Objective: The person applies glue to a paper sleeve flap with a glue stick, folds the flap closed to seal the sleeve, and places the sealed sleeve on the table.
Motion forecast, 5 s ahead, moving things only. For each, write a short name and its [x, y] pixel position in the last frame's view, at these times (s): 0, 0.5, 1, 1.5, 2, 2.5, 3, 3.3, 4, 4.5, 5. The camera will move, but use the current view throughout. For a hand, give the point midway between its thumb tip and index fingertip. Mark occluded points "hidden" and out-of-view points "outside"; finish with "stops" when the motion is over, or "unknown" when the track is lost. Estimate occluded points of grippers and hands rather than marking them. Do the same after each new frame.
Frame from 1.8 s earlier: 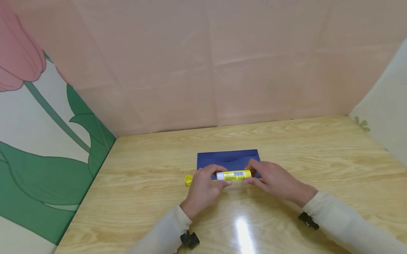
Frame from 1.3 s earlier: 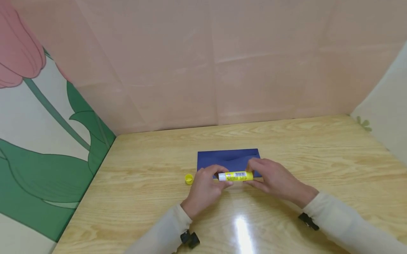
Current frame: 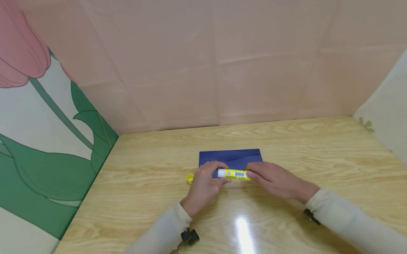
yellow glue stick: [235, 174] [236, 176] [236, 176] [238, 176] [240, 178] [243, 176] stops
yellow glue stick cap: [190, 179] [190, 179] [190, 179] [190, 179] [190, 179] [190, 179] [193, 178] [191, 177] [209, 175] [222, 180] [225, 178]
left hand: [237, 176] [238, 177] [239, 178] [241, 180] [242, 182] [237, 179] [201, 178] [197, 178] [216, 177] [230, 182] [233, 181]

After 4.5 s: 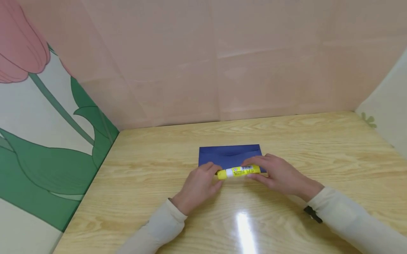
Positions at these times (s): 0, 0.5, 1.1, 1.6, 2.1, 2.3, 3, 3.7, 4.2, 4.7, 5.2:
left hand: [229, 177] [232, 176] [234, 177] [235, 178] stops

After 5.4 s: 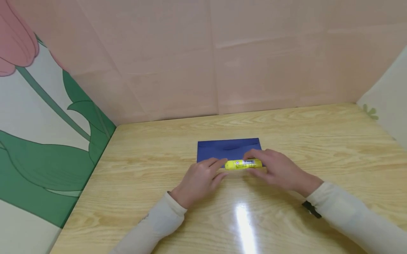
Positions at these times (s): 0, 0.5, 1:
yellow glue stick: [245, 164] [257, 149] [269, 148]
yellow glue stick cap: [230, 165] [248, 146] [265, 140]
left hand: [235, 168] [227, 175] [226, 175]
right hand: [254, 167] [266, 153] [275, 153]

